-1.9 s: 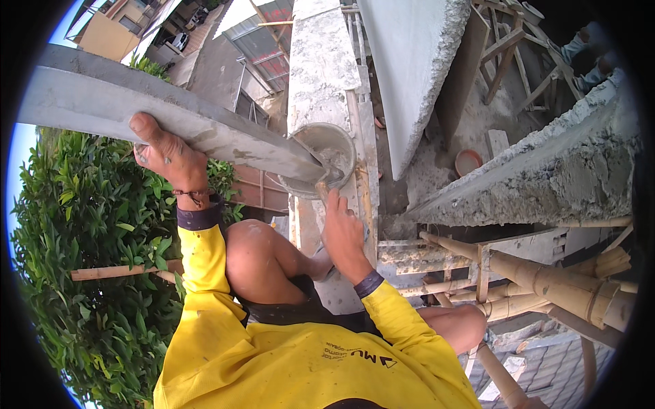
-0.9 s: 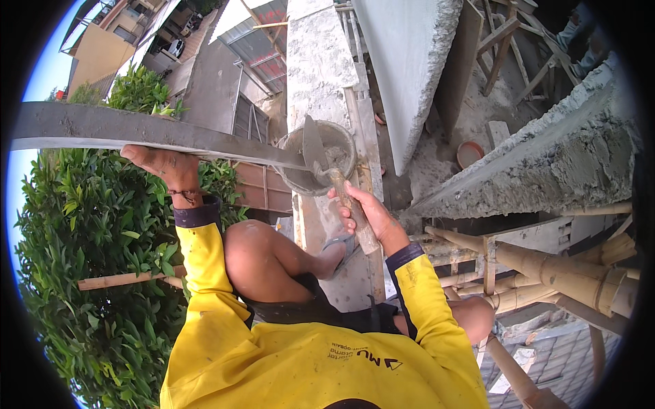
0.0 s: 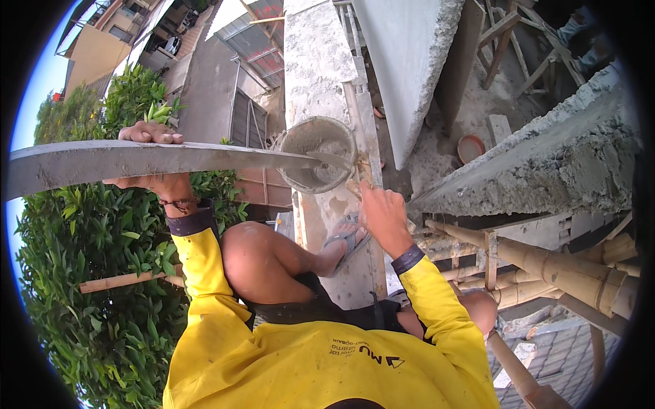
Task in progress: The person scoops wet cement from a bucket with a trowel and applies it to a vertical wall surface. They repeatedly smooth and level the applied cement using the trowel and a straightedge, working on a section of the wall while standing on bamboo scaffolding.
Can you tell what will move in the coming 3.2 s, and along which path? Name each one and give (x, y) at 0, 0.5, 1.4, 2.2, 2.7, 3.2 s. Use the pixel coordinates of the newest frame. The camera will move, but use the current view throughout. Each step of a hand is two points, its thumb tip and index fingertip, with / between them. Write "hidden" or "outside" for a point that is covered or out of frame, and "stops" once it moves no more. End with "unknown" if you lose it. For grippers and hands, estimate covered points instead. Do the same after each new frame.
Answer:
long metal straightedge: (184, 157) (223, 148) (183, 164) (218, 188) (247, 152) (296, 160)
wooden-handled trowel: (348, 175) (365, 161) (353, 105) (327, 90) (332, 95) (332, 95)
left hand: (102, 192)/(141, 138) (106, 162)/(120, 127) (94, 212)/(92, 193) (81, 250)/(92, 217) (90, 198)/(97, 180) unknown
right hand: (357, 205)/(362, 187) (363, 200)/(375, 186) (363, 128)/(372, 119) (345, 122)/(350, 104) (391, 128)/(374, 126) (388, 174)/(391, 168)

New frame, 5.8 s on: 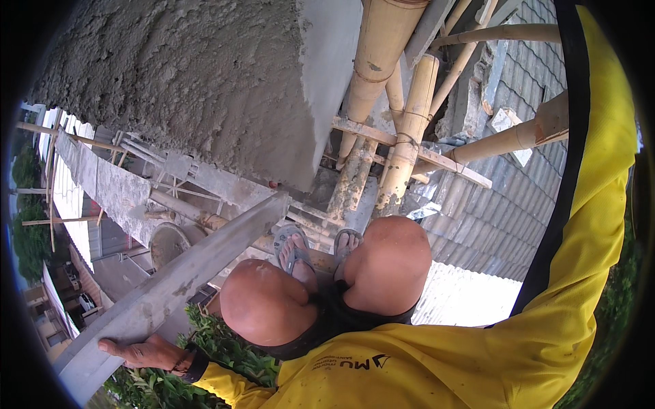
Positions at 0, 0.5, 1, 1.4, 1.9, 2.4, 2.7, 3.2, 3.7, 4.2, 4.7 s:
long metal straightedge: (179, 281) (179, 270) (189, 268) (212, 262) (252, 228) (260, 222) (272, 211) (283, 200) (289, 187) (288, 190) (296, 174)
left hand: (101, 342)/(103, 328) (119, 307)/(113, 306) (146, 292)/(143, 287) (155, 296)/(157, 288) (216, 299)/(227, 289) (207, 320)/(217, 302) (213, 317)/(219, 306) (221, 314)/(231, 304) (241, 308)/(234, 302) (249, 280)/(243, 276) (264, 245)/(258, 243)

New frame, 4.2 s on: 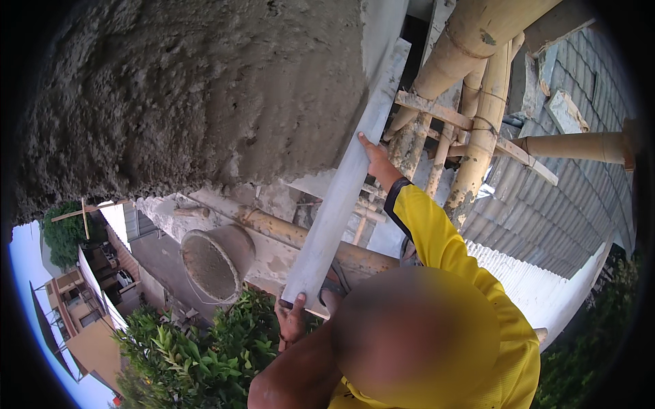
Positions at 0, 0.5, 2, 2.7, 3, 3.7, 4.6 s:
long metal straightedge: (347, 182) (354, 160) (357, 146) (356, 142) (355, 142) (355, 139) (365, 107)
left hand: (301, 294)/(292, 285) (318, 250)/(310, 244) (297, 284)/(290, 276) (294, 286)/(285, 278) (294, 285)/(286, 276) (290, 278)/(282, 269) (286, 273)/(278, 264)
right hand: (358, 132)/(363, 138) (360, 132)/(363, 137) (359, 126)/(375, 124) (358, 121)/(371, 119) (358, 121)/(369, 119) (356, 116)/(368, 112) (366, 74)/(382, 72)

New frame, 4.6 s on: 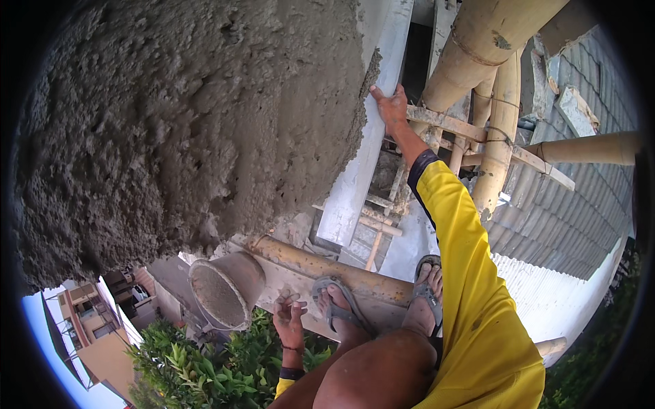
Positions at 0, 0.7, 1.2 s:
long metal straightedge: (372, 125) (376, 111) (372, 110)
left hand: (296, 302)/(288, 292) (295, 294)/(287, 284) (296, 289)/(288, 279)

